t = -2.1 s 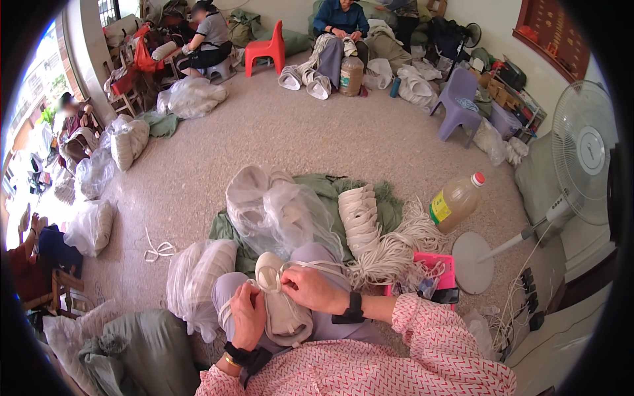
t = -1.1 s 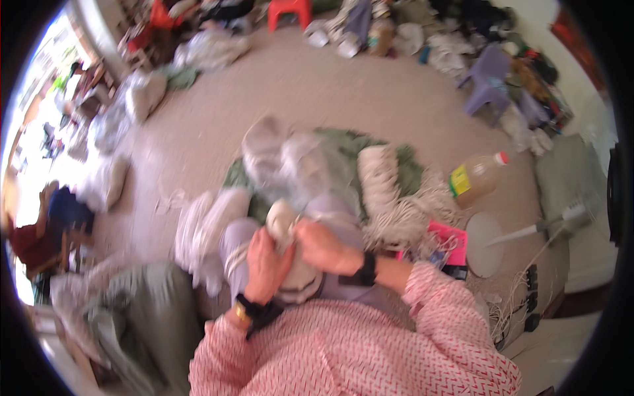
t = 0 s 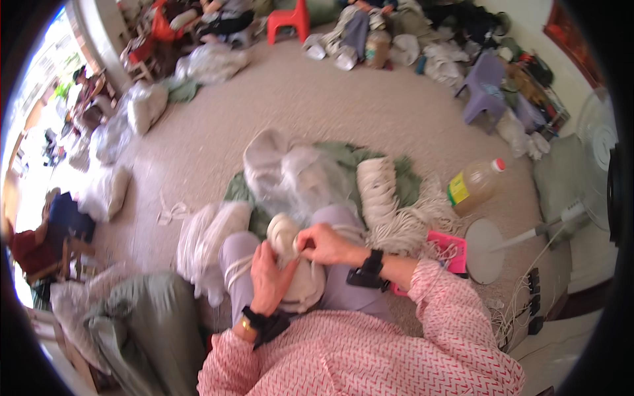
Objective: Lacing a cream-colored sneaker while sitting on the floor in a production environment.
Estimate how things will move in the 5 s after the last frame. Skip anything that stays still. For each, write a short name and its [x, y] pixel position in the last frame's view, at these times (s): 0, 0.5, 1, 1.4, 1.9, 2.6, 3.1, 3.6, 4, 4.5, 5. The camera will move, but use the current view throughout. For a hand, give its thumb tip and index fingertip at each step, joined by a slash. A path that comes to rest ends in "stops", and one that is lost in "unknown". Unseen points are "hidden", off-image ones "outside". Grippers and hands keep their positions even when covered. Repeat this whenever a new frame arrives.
flat cream shoelace: [295, 250] [293, 242] [288, 242] [289, 241] [290, 238] [290, 238] [299, 237] [293, 239] [292, 240] [292, 239] [294, 247]
left hand: [296, 259]/[277, 255] [293, 257]/[275, 255] [280, 267]/[272, 258] [278, 263]/[273, 257] [277, 260]/[276, 252] [277, 260]/[278, 252] [292, 254]/[290, 242] [292, 247]/[286, 236] [288, 245]/[281, 240] [288, 246]/[281, 238] [283, 249]/[280, 242]
right hand: [304, 251]/[302, 249] [303, 252]/[302, 253] [297, 255]/[298, 252] [287, 265]/[286, 258] [279, 255]/[281, 251] [283, 256]/[284, 252] [294, 252]/[298, 248] [293, 249]/[296, 246] [293, 248]/[297, 245] [294, 246]/[297, 242] [303, 255]/[305, 252]

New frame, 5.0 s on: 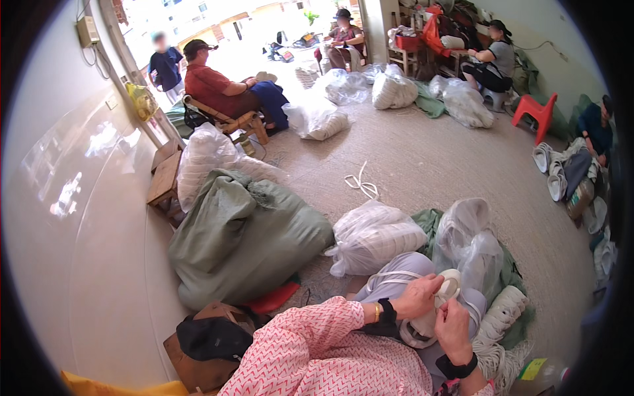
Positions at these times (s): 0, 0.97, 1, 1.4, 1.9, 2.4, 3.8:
cream sneaker: [432, 312] [447, 317] [447, 317] [447, 317] [447, 317] [447, 317] [433, 313]
flat cream shoelace: [441, 298] [478, 290] [481, 291] [485, 288] [485, 285] [478, 282] [455, 301]
left hand: [432, 292]/[436, 286] [473, 296]/[470, 292] [474, 295]/[471, 292] [481, 289]/[479, 291] [480, 283]/[476, 286] [478, 281]/[476, 281] [445, 313]/[448, 290]
right hand: [442, 309]/[445, 308] [491, 290]/[492, 290] [492, 290]/[493, 286] [496, 279]/[493, 272] [499, 276]/[490, 266] [480, 285]/[480, 275] [477, 293]/[476, 297]

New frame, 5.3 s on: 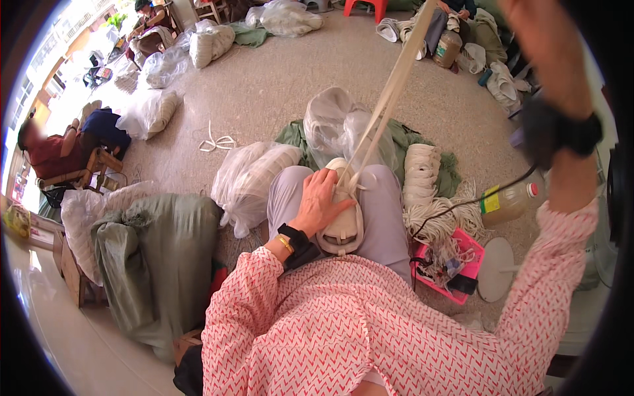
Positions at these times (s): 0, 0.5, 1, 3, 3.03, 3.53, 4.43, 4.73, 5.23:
flat cream shoelace: hidden [374, 133] [398, 180] [337, 200] stops
left hand: [345, 201]/[331, 183] [338, 187]/[331, 173] [328, 207]/[317, 205] [323, 195]/[322, 192] [324, 196]/[323, 192] stops

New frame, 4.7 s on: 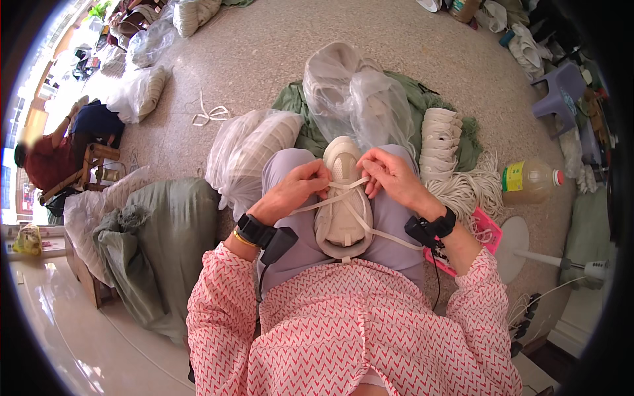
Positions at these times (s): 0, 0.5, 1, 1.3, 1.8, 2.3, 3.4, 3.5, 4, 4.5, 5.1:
left hand: [329, 183]/[327, 185] [329, 185]/[327, 181] [325, 179]/[325, 176] [324, 184]/[327, 178] [331, 202]/[323, 198] [332, 206]/[323, 204] [304, 201]/[294, 198] [304, 191]/[294, 188] [300, 195]/[294, 191] [273, 216]/[268, 215] [254, 221]/[250, 219]
right hand: [365, 162]/[360, 169] [373, 228]/[381, 223] [392, 234]/[397, 233] [410, 243]/[415, 242] [399, 199]/[402, 192] [369, 179]/[365, 175] [363, 202]/[363, 199] [361, 200]/[361, 197] [360, 198]/[362, 198] [377, 210]/[377, 208] [410, 211]/[409, 207]

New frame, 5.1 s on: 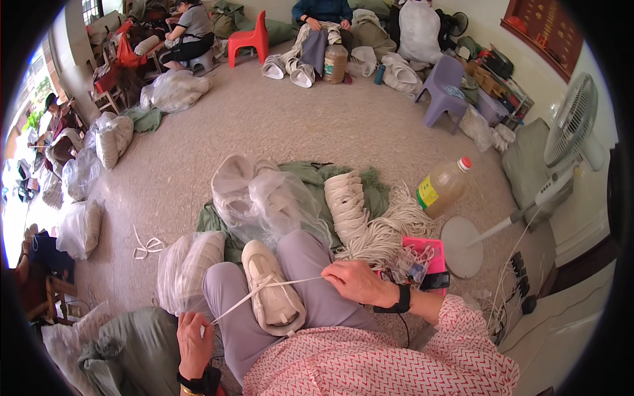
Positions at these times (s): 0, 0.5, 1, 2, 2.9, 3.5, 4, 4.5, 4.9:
left hand: [210, 329]/[205, 328] [177, 322]/[175, 319] [157, 317]/[154, 316] [95, 353]/[95, 357] [73, 347]/[73, 348] [54, 302]/[55, 304] [237, 345]/[233, 346] [240, 313]/[234, 314] [243, 294]/[236, 299]
right hand: [328, 276]/[326, 274] [348, 266]/[345, 262] [381, 247]/[377, 244] [433, 220]/[429, 219] [472, 219]/[469, 218] [450, 180]/[446, 184] [333, 292]/[327, 297] [305, 288]/[302, 286] [285, 266]/[276, 257]

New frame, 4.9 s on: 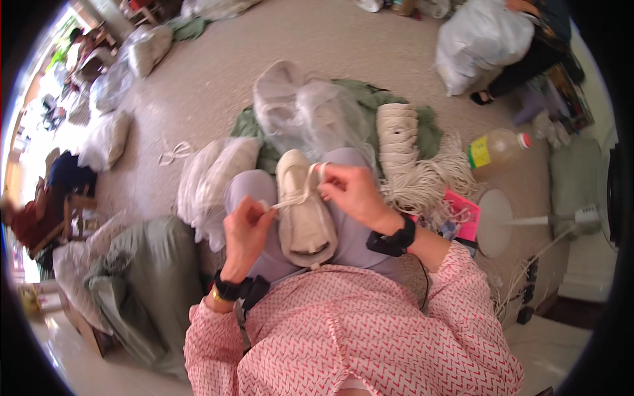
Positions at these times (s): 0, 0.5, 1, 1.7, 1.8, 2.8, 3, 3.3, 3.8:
left hand: [268, 212]/[259, 216] [271, 211]/[265, 214] [274, 209]/[266, 209] [280, 206]/[270, 208] [281, 207]/[271, 208] [280, 208]/[274, 208] [280, 207]/[274, 209] [284, 213]/[276, 211] [284, 217]/[276, 213]
right hand: [323, 187]/[315, 174] [323, 194]/[319, 184] [316, 197]/[314, 192] [320, 197]/[317, 191] [321, 197]/[317, 191] [313, 200]/[317, 195] [313, 210]/[316, 200] stops

